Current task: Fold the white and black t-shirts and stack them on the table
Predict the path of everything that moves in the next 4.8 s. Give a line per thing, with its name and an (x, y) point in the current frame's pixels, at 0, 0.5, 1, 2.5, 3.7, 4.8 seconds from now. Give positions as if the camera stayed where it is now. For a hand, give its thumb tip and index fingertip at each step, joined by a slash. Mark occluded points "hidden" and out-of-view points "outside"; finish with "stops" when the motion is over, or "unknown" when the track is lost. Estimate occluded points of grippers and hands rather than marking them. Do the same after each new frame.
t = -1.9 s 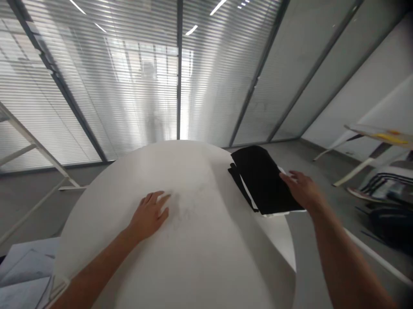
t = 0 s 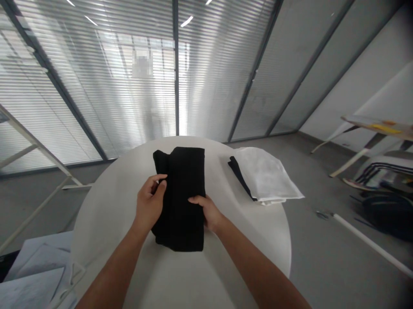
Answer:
plain black t-shirt: (181, 199) (173, 196) (109, 207) (112, 206) (122, 180) (128, 192)
left hand: (165, 182)/(166, 177) (149, 188)/(150, 190) (88, 222)/(82, 204) (144, 190)/(143, 189) (143, 189)/(142, 184) (144, 188)/(142, 185)
right hand: (190, 200)/(185, 193) (193, 197)/(185, 185) (148, 176)/(148, 164) (158, 174)/(153, 173) (173, 151)/(175, 139) (248, 173)/(255, 165)

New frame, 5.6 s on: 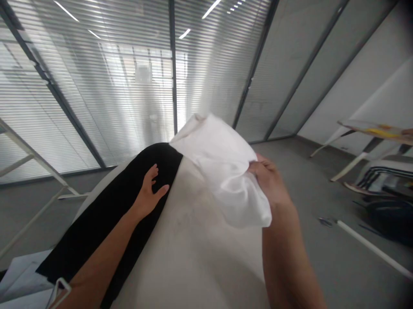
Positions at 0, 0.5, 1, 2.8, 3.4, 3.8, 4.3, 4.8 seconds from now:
white t-shirt: (223, 167) (194, 188) (150, 201) (118, 231) (107, 231) (107, 232) (113, 231) (107, 233)
left hand: (165, 186)/(155, 166) (183, 176)/(180, 168) (155, 165)/(152, 159) (126, 197)/(125, 197) (127, 191)/(129, 188) (133, 195)/(131, 185) unknown
right hand: (247, 166)/(239, 161) (213, 172)/(209, 170) (156, 228)/(163, 175) (153, 204)/(158, 188) (157, 175)/(155, 170) (161, 178)/(164, 171) (166, 172)/(163, 169) (150, 183)/(148, 187)

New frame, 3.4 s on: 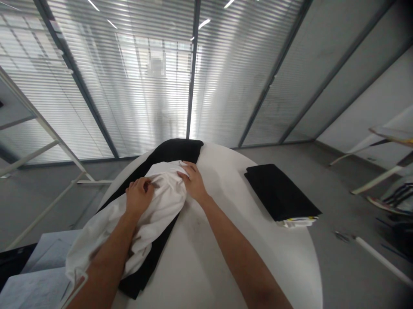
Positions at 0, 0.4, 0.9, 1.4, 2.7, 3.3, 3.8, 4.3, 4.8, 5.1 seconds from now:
white t-shirt: (132, 223) (132, 223) (139, 224) (133, 224) (130, 217) (135, 208) (136, 206) (146, 198) (141, 198) (141, 198)
right hand: (181, 172)/(178, 167) (183, 175)/(185, 169) (188, 170)/(184, 166) (174, 180)/(172, 184) (175, 197)/(167, 171) (181, 161)/(179, 158) (194, 158)/(194, 157) (198, 193)/(193, 191) (258, 181)/(265, 177) (263, 191)/(267, 178)

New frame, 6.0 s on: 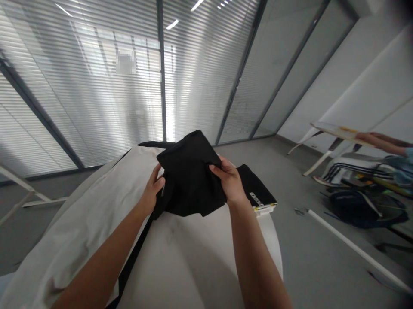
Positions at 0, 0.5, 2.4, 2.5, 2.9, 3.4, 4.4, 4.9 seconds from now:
plain black t-shirt: (190, 176) (166, 186) (84, 240) (87, 240) (79, 238) (79, 225) (78, 236) (78, 236)
left hand: (165, 178)/(164, 163) (167, 172)/(164, 162) (132, 185)/(128, 190) (134, 185)/(131, 188) (131, 181)/(128, 182) (138, 192)/(144, 187) (152, 188)/(148, 178) (148, 188)/(144, 181)
right hand: (211, 165)/(209, 158) (177, 191)/(180, 167) (146, 203)/(146, 191) (143, 207)/(146, 189) (152, 195)/(149, 182) (168, 146)/(171, 139) (210, 189)/(206, 186) (239, 189)/(244, 180)

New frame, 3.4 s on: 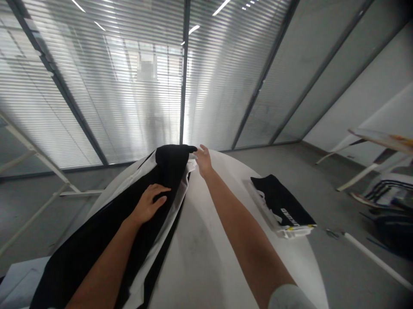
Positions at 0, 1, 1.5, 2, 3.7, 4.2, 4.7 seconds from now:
plain black t-shirt: (119, 227) (118, 238) stops
black printed t-shirt: (284, 202) (284, 202) (286, 199) (283, 197) (191, 207) (114, 235) (121, 243)
left hand: (166, 196)/(170, 191) (175, 192)/(171, 182) (172, 192)/(167, 184) (172, 192)/(167, 185) (184, 192)/(179, 185) unknown
right hand: (194, 151)/(196, 144) (239, 201)/(232, 196) (269, 203)/(275, 193) (279, 199)/(275, 192) (208, 196)/(203, 187) (179, 174)/(175, 167) (157, 221)/(159, 202)

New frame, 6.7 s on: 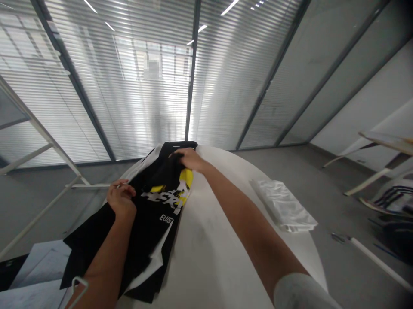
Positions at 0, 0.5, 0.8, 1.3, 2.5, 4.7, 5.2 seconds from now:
black printed t-shirt: (145, 210) (148, 208) (154, 210) stops
white t-shirt: (285, 205) (285, 205) (285, 205) (293, 204) (209, 194) (142, 220) (136, 221)
left hand: (124, 186)/(125, 182) (149, 185)/(154, 187) (153, 186)/(158, 188) (154, 186)/(158, 189) (206, 176)/(201, 168) (123, 198)/(124, 193) (154, 198)/(155, 197)

